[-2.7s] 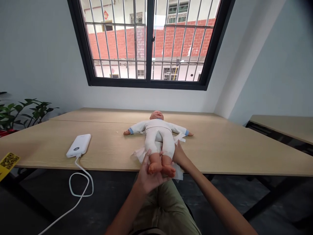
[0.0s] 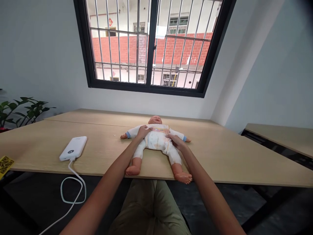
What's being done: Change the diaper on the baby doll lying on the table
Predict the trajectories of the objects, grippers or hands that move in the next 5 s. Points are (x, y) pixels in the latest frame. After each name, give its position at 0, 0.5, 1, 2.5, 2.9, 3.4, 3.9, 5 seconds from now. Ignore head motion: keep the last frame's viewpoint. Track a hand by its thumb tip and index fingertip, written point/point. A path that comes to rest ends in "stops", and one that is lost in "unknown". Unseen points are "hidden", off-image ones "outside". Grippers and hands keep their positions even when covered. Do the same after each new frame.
left hand: (153, 123)/(153, 122) (145, 120)/(145, 122) (167, 151)/(170, 141) (167, 149)/(168, 142) (177, 142)/(167, 143) (173, 140)/(170, 142) (171, 139)/(168, 142) (170, 136)/(171, 132)

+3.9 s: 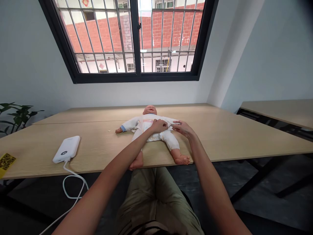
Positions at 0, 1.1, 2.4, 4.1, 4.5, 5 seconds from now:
left hand: (166, 127)/(164, 130) (165, 124)/(166, 120) (166, 136)/(167, 129) unknown
right hand: (171, 127)/(171, 122) (173, 121)/(174, 117) (159, 117)/(159, 116) (165, 116)/(165, 118) (159, 116)/(159, 115) (140, 128)/(136, 118)

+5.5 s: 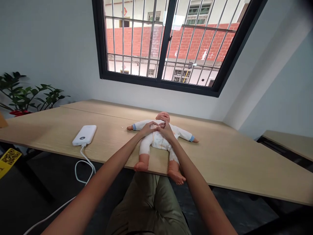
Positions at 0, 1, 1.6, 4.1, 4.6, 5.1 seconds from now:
baby doll in white outfit: (161, 133) (161, 133) (161, 133) (162, 131) (163, 129) (166, 121)
white disposable diaper: (159, 139) (159, 139) (159, 139) (162, 136) (163, 136) (165, 129)
left hand: (159, 129)/(158, 126) (158, 129)/(160, 128) (158, 130)/(160, 128) (158, 124)/(161, 128) (160, 126)/(160, 122) (163, 122)/(160, 114)

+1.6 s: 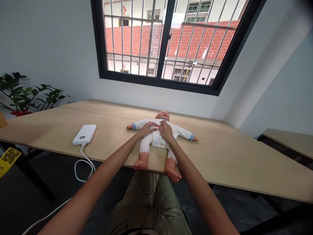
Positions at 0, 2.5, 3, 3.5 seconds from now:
baby doll in white outfit: (160, 131) (162, 130) (163, 128) (166, 119)
white disposable diaper: (159, 138) (162, 135) (163, 135) (165, 128)
left hand: (158, 129)/(159, 127) (158, 123)/(161, 127) (160, 124)/(160, 121) (162, 121)/(159, 113)

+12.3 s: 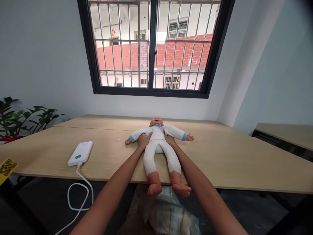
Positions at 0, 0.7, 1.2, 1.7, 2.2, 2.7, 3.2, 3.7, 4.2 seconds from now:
left hand: (151, 133)/(147, 137) (151, 134)/(146, 138) (151, 134)/(147, 138) (151, 134)/(148, 139) (148, 143)/(147, 140) (149, 144)/(147, 141) (148, 141)/(146, 141) (149, 139)/(146, 140) (148, 142)/(145, 141)

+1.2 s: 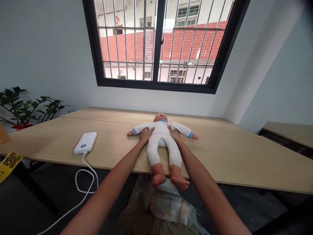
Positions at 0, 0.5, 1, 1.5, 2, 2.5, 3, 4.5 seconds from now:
left hand: (154, 128)/(150, 131) (153, 128)/(150, 132) (150, 136)/(150, 133) (151, 137)/(150, 134) (151, 134)/(149, 134) (152, 133)/(148, 134) (150, 135)/(148, 134) (157, 162)/(158, 150)

